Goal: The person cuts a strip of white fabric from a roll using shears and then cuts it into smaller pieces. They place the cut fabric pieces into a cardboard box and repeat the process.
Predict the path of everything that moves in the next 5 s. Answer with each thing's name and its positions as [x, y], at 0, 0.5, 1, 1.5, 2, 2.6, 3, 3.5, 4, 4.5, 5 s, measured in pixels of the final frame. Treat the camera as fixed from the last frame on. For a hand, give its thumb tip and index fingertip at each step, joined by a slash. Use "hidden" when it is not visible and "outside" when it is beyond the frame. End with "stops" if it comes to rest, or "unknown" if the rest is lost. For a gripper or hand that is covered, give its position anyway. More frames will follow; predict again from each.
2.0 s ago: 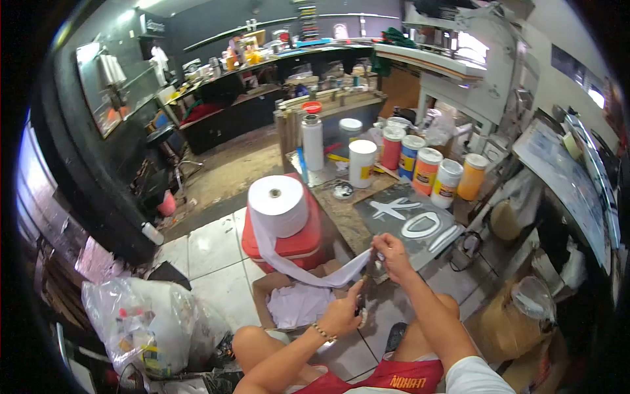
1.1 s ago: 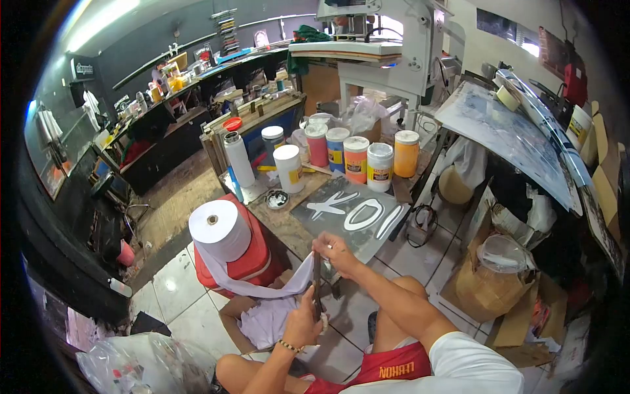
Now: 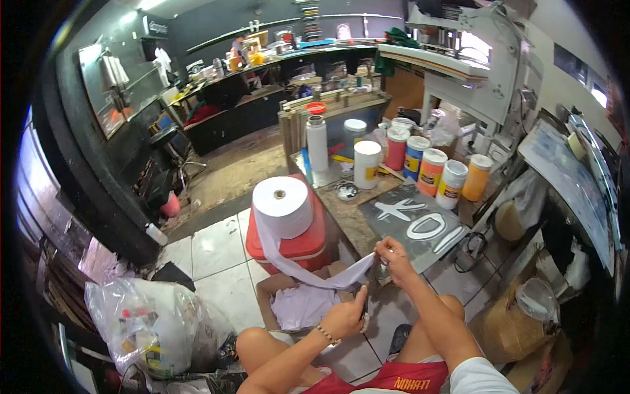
white fabric strip: [323, 282] [322, 283] [323, 282] [324, 281] [324, 281] [326, 280] [339, 273] [340, 274] [338, 268] [336, 271] [333, 272]
left hand: [360, 315]/[360, 281] [358, 316]/[359, 282] [370, 313]/[364, 280] [368, 314]/[363, 280] [369, 315]/[364, 282] [375, 312]/[364, 280] [375, 325]/[379, 298] [370, 308]/[380, 289] [369, 314]/[372, 287] [372, 314]/[377, 292] [372, 315]/[374, 288]
right hand: [376, 242]/[377, 247] [376, 242]/[377, 248] [383, 239]/[383, 246] [382, 239]/[383, 246] [385, 238]/[381, 244] [395, 230]/[391, 230] [407, 223]/[408, 217] [407, 242]/[408, 235] [420, 223]/[405, 232] [391, 250]/[391, 254] [379, 252]/[367, 243]

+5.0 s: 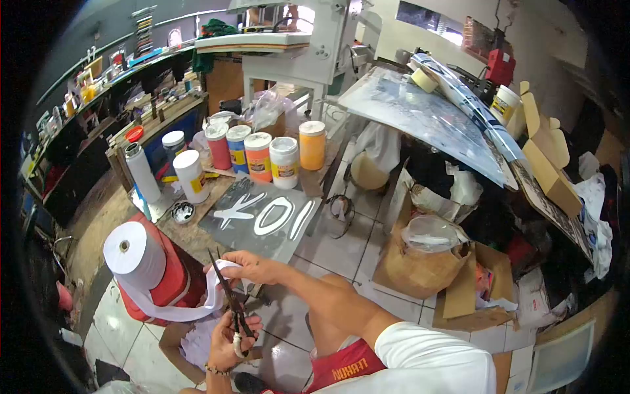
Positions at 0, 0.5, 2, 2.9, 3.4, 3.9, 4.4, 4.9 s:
large metal shears: [232, 301] [233, 307] [183, 291] [163, 311] [240, 314] [224, 302] [233, 307] [230, 305]
white fabric strip: [192, 313] [190, 316] [165, 323] [192, 319] [197, 298] [194, 303] [193, 302] [187, 300]
left hand: [256, 337]/[243, 308] [250, 338]/[241, 307] [211, 314]/[187, 297] [169, 335]/[160, 326] [250, 346]/[248, 316] [240, 331]/[237, 303] [252, 339]/[240, 308] [251, 343]/[241, 309]
right hand: [223, 272]/[209, 268] [222, 270]/[211, 269] [208, 310]/[212, 318] [214, 279]/[211, 269] [230, 237]/[233, 232] [233, 246]/[233, 239] [229, 255]/[227, 258] [220, 272]/[211, 269]

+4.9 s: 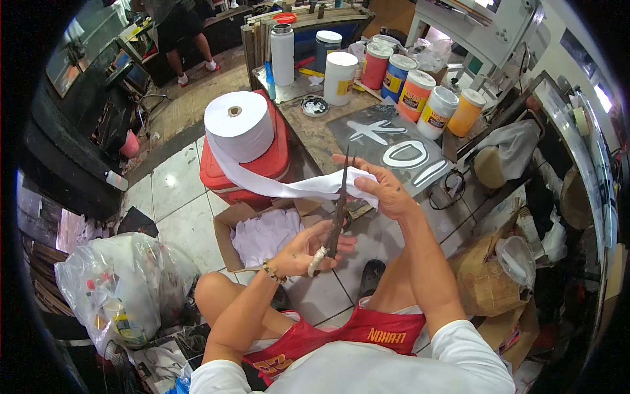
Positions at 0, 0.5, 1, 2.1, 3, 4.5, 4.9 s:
large metal shears: [338, 216] [335, 216] [334, 213] [265, 172] [292, 183] [359, 229] [358, 230]
white fabric strip: [297, 188] [290, 188] [290, 196] [242, 186] [314, 173] [321, 181] [315, 183]
left hand: [336, 264]/[345, 225] [337, 262]/[344, 219] [335, 257]/[341, 221] [284, 208]/[266, 180] [297, 226]/[289, 191] [354, 268]/[360, 232] [354, 273]/[363, 229]
right hand: [357, 177]/[343, 170] [351, 184]/[341, 182] [346, 183]/[332, 178] [310, 209]/[301, 188] [382, 146]/[388, 151] [386, 194]/[380, 197] [381, 202]/[376, 202]

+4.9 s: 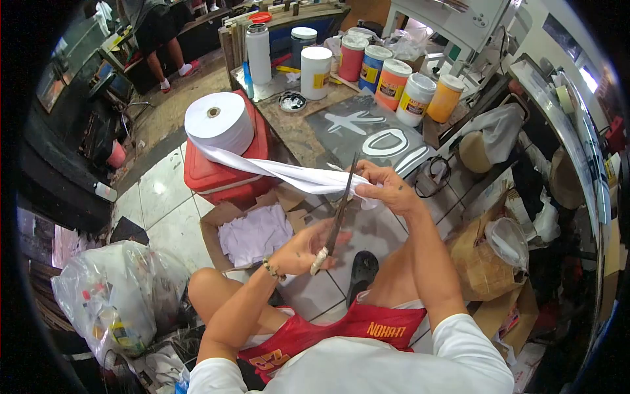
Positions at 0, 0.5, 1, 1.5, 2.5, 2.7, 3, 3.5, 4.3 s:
large metal shears: [338, 219] [333, 216] [333, 218] [330, 213] [310, 199] [298, 181] [284, 175] [237, 192] [178, 171]
white fabric strip: [290, 174] [282, 175] [277, 177] [276, 174] [268, 167] [262, 174] [244, 181] [268, 175] [172, 106]
left hand: [336, 263]/[343, 218] [335, 262]/[339, 211] [333, 263]/[341, 214] [333, 252]/[334, 211] [326, 232]/[315, 195] [322, 220]/[300, 187] [293, 212]/[281, 184] [226, 215]/[225, 198] [198, 182]/[183, 172]
right hand: [358, 189]/[353, 189] [349, 189]/[326, 175] [348, 192]/[325, 180] [339, 189]/[323, 178] [337, 188]/[327, 183] [317, 210]/[314, 209] [310, 211]/[303, 198] [321, 204]/[328, 175] [172, 47]/[174, 65]

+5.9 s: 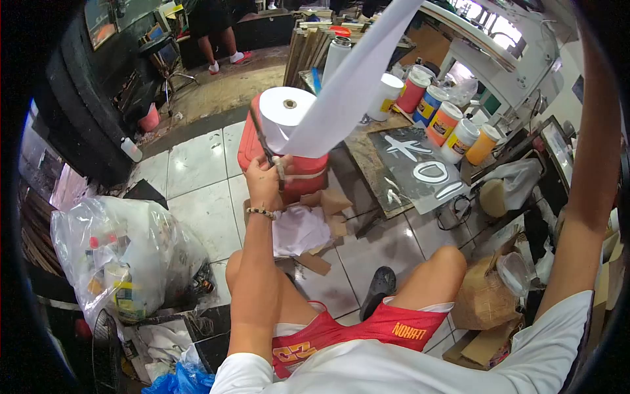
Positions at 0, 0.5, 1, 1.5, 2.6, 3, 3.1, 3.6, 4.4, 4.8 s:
large metal shears: [267, 153] [280, 170] [282, 163] [284, 163] [251, 91] [301, 46] [327, 42] [287, 26] [285, 48] [291, 111]
white fabric strip: [349, 84] [349, 37] [304, 36] [310, 31] [291, 11] [434, 89] [453, 116] [468, 186] [329, 175] [337, 188]
left hand: [288, 153]/[275, 153] [280, 153]/[286, 150] [283, 152]/[290, 150] [292, 151]/[294, 156] [251, 74]/[259, 79] [312, 53]/[301, 42] [334, 55]/[326, 40] [293, 68]/[286, 32] [282, 64]/[274, 49] [304, 137]/[297, 121]

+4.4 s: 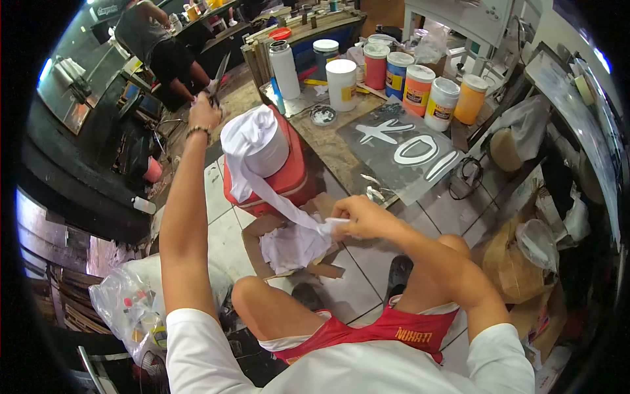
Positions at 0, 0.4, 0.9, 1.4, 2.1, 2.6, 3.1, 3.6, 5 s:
large metal shears: [215, 87] [224, 157] [363, 247] [352, 232] [356, 238] [354, 237] [354, 237] [351, 231] [292, 205]
white fabric strip: [281, 204] [298, 211] [314, 211] [314, 213] [310, 207] [305, 210] [298, 210] [292, 212] [269, 202]
left hand: [218, 103]/[206, 92] [243, 178]/[237, 162] [359, 278]/[367, 250] [355, 267]/[356, 230] [358, 279]/[363, 235] [355, 277]/[359, 238] [354, 268]/[358, 235] [351, 267]/[353, 229] [307, 230]/[293, 207]
right hand: [334, 227]/[336, 217] [349, 186]/[346, 185] [384, 174]/[381, 162] [388, 205]/[375, 183] [368, 208]/[358, 194] [365, 205]/[352, 196] [362, 209]/[354, 204] [355, 212]/[342, 206] [323, 226]/[317, 226]

